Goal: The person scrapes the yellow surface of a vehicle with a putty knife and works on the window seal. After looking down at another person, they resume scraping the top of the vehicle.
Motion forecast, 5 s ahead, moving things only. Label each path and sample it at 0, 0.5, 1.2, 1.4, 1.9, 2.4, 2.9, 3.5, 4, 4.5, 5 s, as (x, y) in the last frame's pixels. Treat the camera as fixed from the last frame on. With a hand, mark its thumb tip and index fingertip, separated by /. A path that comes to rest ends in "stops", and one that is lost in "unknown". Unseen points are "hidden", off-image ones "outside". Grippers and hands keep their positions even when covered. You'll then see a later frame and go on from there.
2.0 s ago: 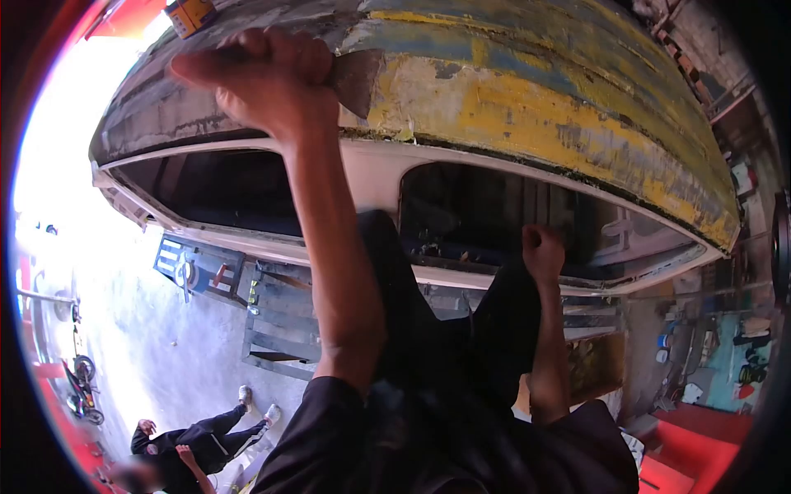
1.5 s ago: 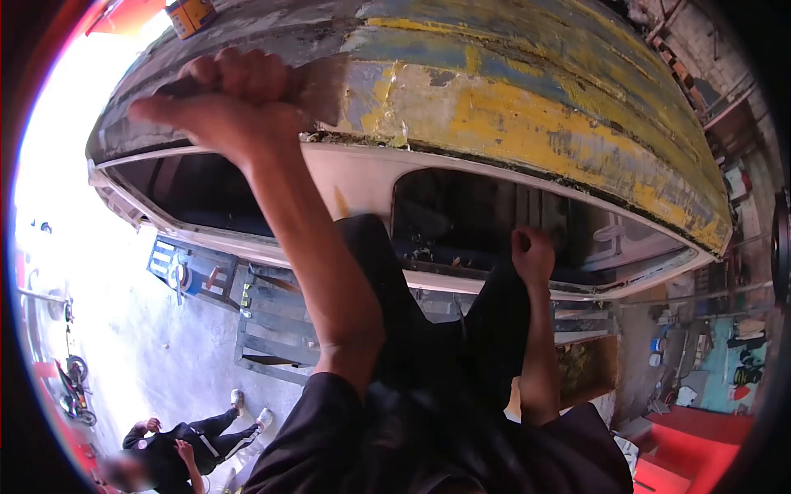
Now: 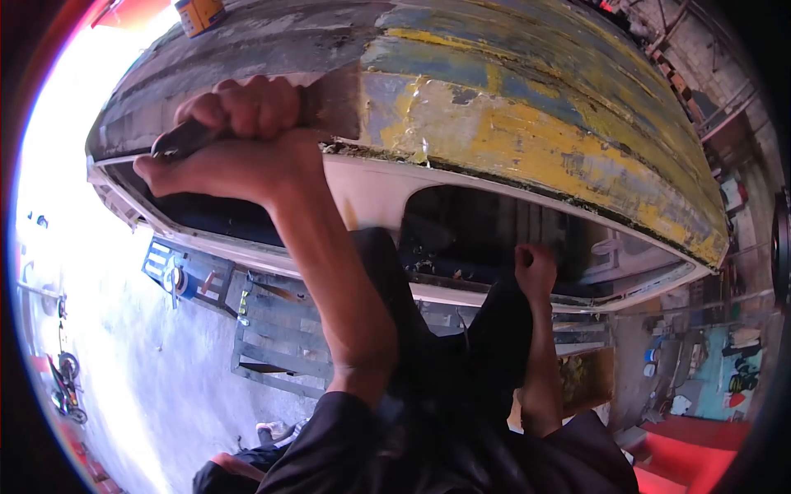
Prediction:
putty knife with dark handle: (316, 105) (339, 110) (319, 113) (294, 110) (309, 111) (345, 111) (315, 108) (320, 104) (323, 102) (337, 107) (362, 112)
left hand: (138, 170)/(217, 127) (168, 152)/(252, 120) (151, 150)/(234, 130) (136, 161)/(210, 127) (154, 131)/(226, 113) (184, 115)/(264, 104) (149, 142)/(223, 122) (151, 138)/(229, 112) (149, 139)/(229, 110) (160, 135)/(250, 105) (185, 122)/(277, 100)

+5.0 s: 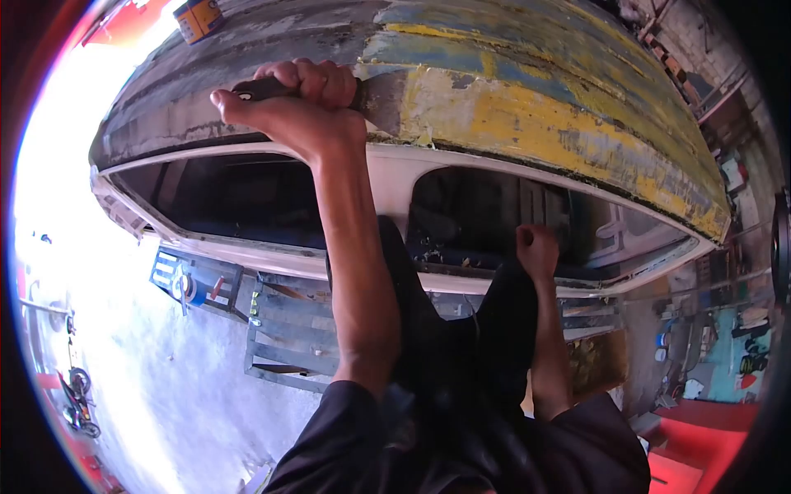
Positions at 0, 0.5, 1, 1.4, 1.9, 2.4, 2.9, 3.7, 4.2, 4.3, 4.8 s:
putty knife with dark handle: (370, 98) (350, 95) (363, 77) (348, 64) (378, 78) (363, 14) (373, 23) (386, 36) (379, 38) (395, 72) (400, 85)
left hand: (201, 114)/(289, 89) (182, 125)/(262, 100) (186, 88)/(287, 66) (176, 66)/(261, 53) outside/(320, 18) outside outside outside outside outside outside
right hand: (522, 233)/(522, 231) (520, 239)/(525, 243) stops

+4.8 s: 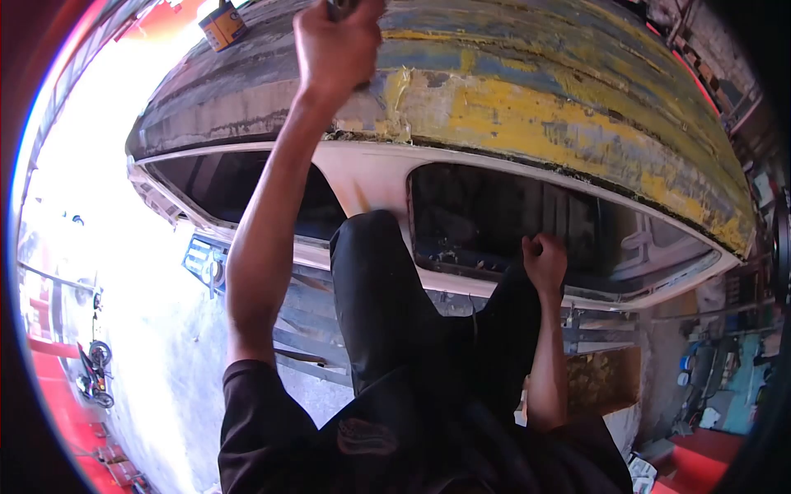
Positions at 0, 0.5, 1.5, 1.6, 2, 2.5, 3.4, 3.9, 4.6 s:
putty knife with dark handle: (363, 89) (361, 95) (354, 97) (337, 88) (345, 92) (353, 94) (347, 99) (334, 98) (328, 88)
left hand: outside/(351, 14) outside/(353, 19) (358, 5)/(349, 33) outside/(324, 22) outside/(318, 20) outside/(343, 32) outside/(318, 29) (304, 1)/(302, 39) (238, 45)/(258, 59)

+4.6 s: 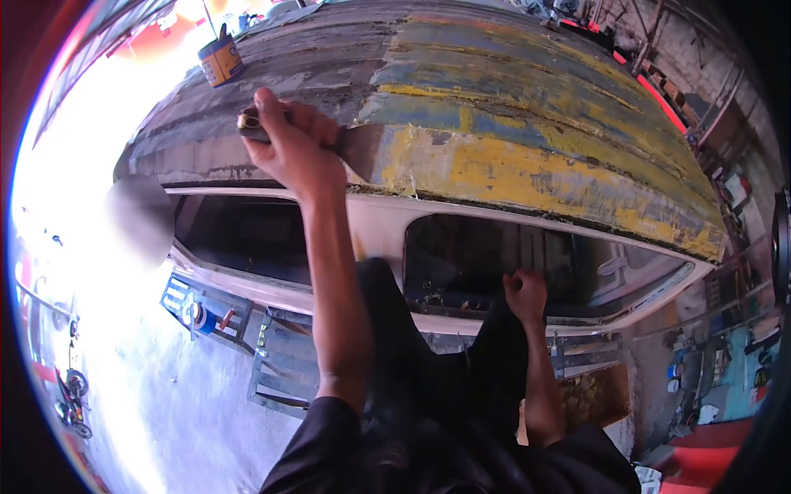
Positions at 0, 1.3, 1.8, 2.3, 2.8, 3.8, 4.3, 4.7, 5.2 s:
putty knife with dark handle: (350, 144) (335, 160) (342, 162) (323, 159) (317, 163) (344, 159) (350, 155) (339, 133) (373, 131)
left hand: (266, 89)/(281, 106) (247, 132)/(265, 153) (254, 132)/(282, 149) (234, 139)/(259, 153) (221, 144)/(240, 151) (253, 127)/(270, 136) (246, 107)/(258, 126) (248, 88)/(267, 110) (323, 35)/(328, 72)

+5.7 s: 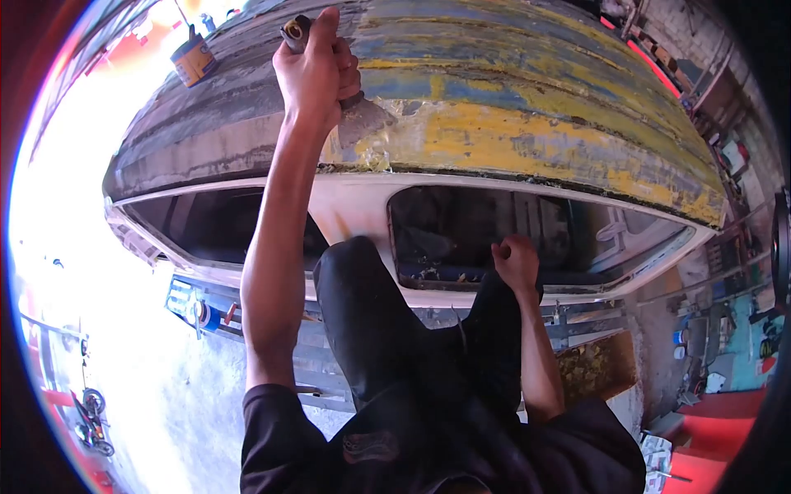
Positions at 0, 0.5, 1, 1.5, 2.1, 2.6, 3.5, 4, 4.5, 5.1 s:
putty knife with dark handle: (355, 109) (356, 114) (364, 119) (339, 96) (330, 108) (316, 112) (295, 81) (345, 123) (327, 88) (327, 100)
left hand: (332, 11)/(326, 44) (327, 1)/(337, 42) outside/(358, 50) outside/(314, 27) (282, 3)/(320, 42) (250, 21)/(300, 48) (282, 54)/(315, 76) (300, 39)/(314, 61) outside/(283, 21) (256, 8)/(285, 32)
right hand: (495, 247)/(504, 253) (496, 246)/(505, 252) (497, 247)/(507, 254) (496, 248)/(507, 255) (496, 247)/(507, 253) (495, 246)/(506, 253) (499, 237)/(508, 232) (499, 247)/(509, 234) stops

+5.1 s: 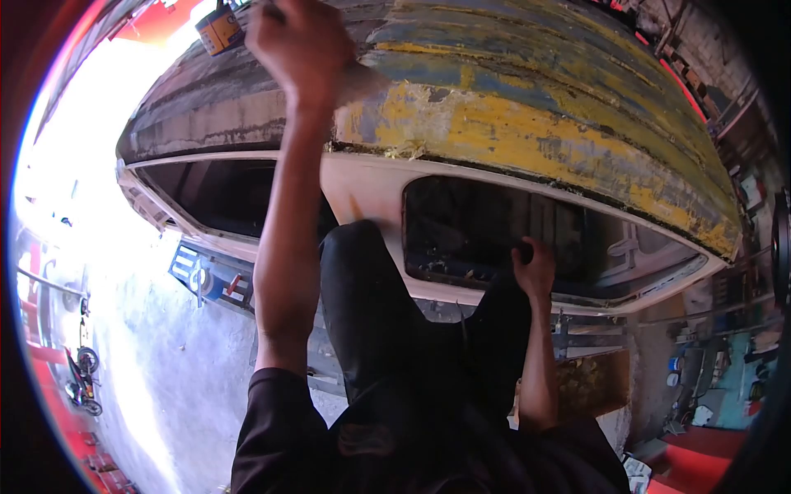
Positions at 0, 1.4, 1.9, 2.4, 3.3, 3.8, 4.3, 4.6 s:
putty knife with dark handle: (351, 77) (362, 76) (346, 56) (350, 70) (359, 72) (373, 75) (382, 86) (380, 83)
left hand: outside/(314, 4) outside outside outside/(291, 7) outside/(297, 19) outside/(324, 7) outside/(344, 23) outside/(338, 15)

